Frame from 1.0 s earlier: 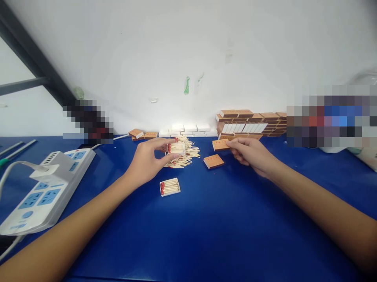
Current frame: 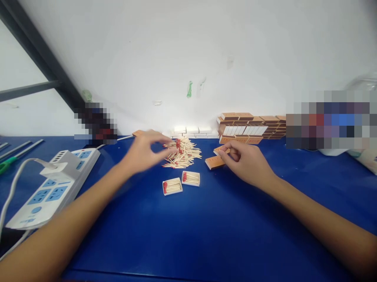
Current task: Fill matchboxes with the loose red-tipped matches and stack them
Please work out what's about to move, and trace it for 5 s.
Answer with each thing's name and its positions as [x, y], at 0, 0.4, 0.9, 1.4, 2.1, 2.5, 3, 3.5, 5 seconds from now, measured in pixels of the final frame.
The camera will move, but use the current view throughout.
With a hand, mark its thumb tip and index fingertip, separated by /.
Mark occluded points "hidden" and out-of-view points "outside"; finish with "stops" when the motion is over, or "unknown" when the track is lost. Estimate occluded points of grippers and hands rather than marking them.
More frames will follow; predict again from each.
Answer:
white matchbox tray: hidden hidden hidden hidden [184, 175] [189, 176] [198, 195] stops
orange matchbox sleeve: [138, 132] [140, 135] [146, 134] [189, 156] [195, 171] [235, 143] [235, 157] stops
orange matchbox sleeve: [141, 138] [141, 138] [141, 138] [141, 138] [141, 138] [141, 138] [141, 138] [141, 138] [228, 140]
left hand: [174, 151]/[173, 145] [143, 141]/[142, 131] [153, 139]/[148, 129] [199, 168]/[193, 151] [206, 190]/[202, 156] [206, 185]/[199, 165] [214, 211]/[211, 179] [145, 143]/[140, 140] [190, 161]/[188, 145]
right hand: [220, 152]/[223, 156] [220, 154]/[221, 157] [222, 148]/[224, 151] [213, 151]/[213, 157] [201, 169]/[207, 179] [238, 136]/[254, 143] [237, 146]/[254, 154] [234, 146]/[245, 153] [234, 138]/[247, 147]

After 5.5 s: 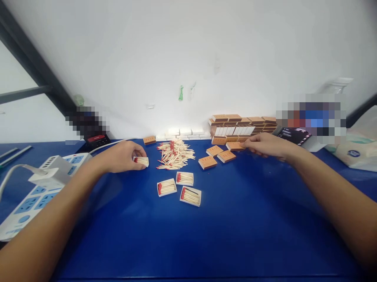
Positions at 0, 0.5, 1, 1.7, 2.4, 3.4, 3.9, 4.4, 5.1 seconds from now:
white matchbox tray: [190, 196] [190, 196] [190, 196] [190, 196] [190, 196] [190, 195] [184, 159] [175, 146] [175, 148]
white matchbox tray: hidden hidden hidden [178, 164] [148, 143] [132, 153] stops
orange matchbox sleeve: [150, 139] [149, 140] [156, 142] [190, 161] [231, 137] [251, 156] stops
left hand: [145, 167]/[145, 162] [152, 145]/[149, 139] [158, 149]/[154, 143] [191, 170]/[190, 156] [157, 147]/[152, 143] [189, 205]/[182, 181] [185, 168]/[182, 164] [173, 151]/[175, 148] [169, 150]/[170, 146]
right hand: [240, 145]/[253, 150] [243, 144]/[250, 149] [227, 135]/[229, 142] [199, 155]/[206, 171] [232, 134]/[246, 142] [197, 209]/[203, 195] [190, 169]/[192, 160] [177, 146]/[181, 144] [178, 148]/[180, 146]

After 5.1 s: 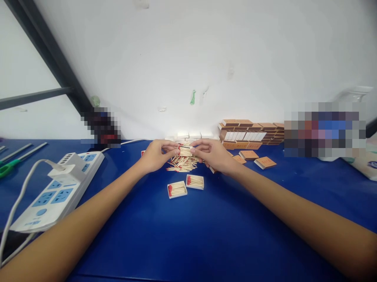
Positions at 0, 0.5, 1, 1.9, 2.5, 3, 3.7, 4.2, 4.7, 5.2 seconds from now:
white matchbox tray: [177, 190] [177, 190] [177, 190] [177, 190] [177, 190] [177, 190] [177, 190] [176, 190] [182, 179] [186, 149]
white matchbox tray: [195, 182] [195, 182] [195, 182] [195, 182] [195, 170] [186, 147] [184, 146] [220, 152] [226, 158] [226, 158]
white matchbox tray: [186, 150] [185, 151] [186, 151] [237, 151] [239, 153] stops
left hand: [180, 152]/[181, 147] [180, 154]/[181, 152] [179, 152]/[182, 150] [194, 191]/[190, 174] [191, 177]/[191, 169] [181, 148]/[181, 143] [177, 148]/[180, 143] [178, 188]/[168, 177] [178, 185]/[178, 182] [184, 148]/[184, 143]
right hand: [189, 150]/[190, 148] [191, 154]/[191, 151] [194, 154]/[192, 151] [238, 150]/[240, 153] [203, 163]/[208, 175] [187, 143]/[188, 148] [195, 147]/[188, 143] [223, 147]/[225, 154] [189, 173]/[189, 176] [188, 144]/[190, 150]

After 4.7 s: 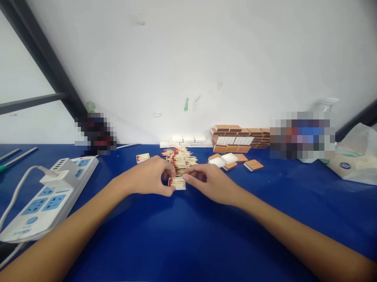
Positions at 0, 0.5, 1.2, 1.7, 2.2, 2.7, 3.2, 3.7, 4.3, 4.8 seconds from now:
white matchbox tray: [177, 183] [180, 153] [180, 147] [180, 150] [181, 149] [176, 134] [183, 135] stops
white matchbox tray: [217, 162] [217, 162] [217, 162] [217, 162] [217, 162] [217, 162] [219, 160] [201, 137] [192, 136] [193, 136]
left hand: [173, 189]/[173, 186] [179, 153]/[178, 148] [176, 150]/[176, 145] [171, 151]/[175, 147] [174, 147]/[177, 141] [175, 139]/[174, 132] [181, 138]/[180, 139] [178, 138]/[180, 139] [183, 138]/[185, 137] [149, 156]/[147, 156]
right hand: [183, 177]/[184, 180] [182, 149]/[184, 155] [182, 150]/[183, 147] [186, 152]/[182, 148] [186, 144]/[186, 145] [216, 149]/[215, 154] [227, 157]/[221, 157] [207, 140]/[205, 143] [195, 137]/[193, 136] [194, 133]/[193, 136]

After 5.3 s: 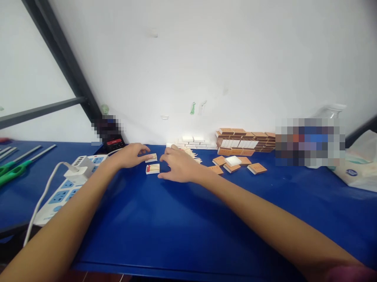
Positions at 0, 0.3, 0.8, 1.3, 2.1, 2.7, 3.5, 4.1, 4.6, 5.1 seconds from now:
white matchbox tray: [153, 168] [153, 174] [187, 162] [190, 162] [202, 152] [199, 153] [193, 134] [185, 137] stops
white matchbox tray: [151, 157] [151, 157] [151, 157] [151, 157] [151, 157] [151, 157] [150, 156] [154, 154] [166, 155] [179, 162]
left hand: [154, 156]/[151, 153] [156, 151]/[154, 154] [189, 157]/[187, 166] [191, 159]/[190, 166] [158, 145]/[154, 149] [154, 151]/[146, 149] [154, 160]/[149, 157] [157, 158]/[153, 155] [169, 161]/[169, 154] [180, 168]/[183, 156]
right hand: [159, 176]/[162, 165] [157, 178]/[160, 172] [189, 170]/[190, 161] [192, 156]/[200, 164] [202, 149]/[208, 155] [206, 155]/[204, 154] [199, 132]/[200, 138] [198, 136]/[198, 137] [179, 144]/[184, 151] [182, 157]/[190, 166]

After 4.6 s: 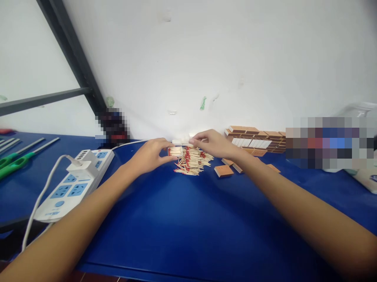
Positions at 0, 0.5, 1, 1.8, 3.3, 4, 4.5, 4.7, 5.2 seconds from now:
white matchbox tray: [244, 160] [244, 160] [244, 160] hidden [233, 146] [195, 130] stops
white matchbox tray: [175, 151] [190, 159] [207, 144] [208, 135] stops
left hand: [178, 158]/[177, 150] [190, 166]/[193, 153] [187, 160]/[185, 148] [179, 155]/[179, 147] [177, 157]/[178, 153] [177, 158]/[176, 156] stops
right hand: [189, 141]/[194, 148] [193, 154]/[201, 165] [209, 142]/[215, 150] [216, 139]/[213, 137] [231, 150]/[229, 142] [198, 135]/[199, 135] [201, 133]/[200, 135] [202, 134]/[199, 133] [217, 154]/[216, 154]

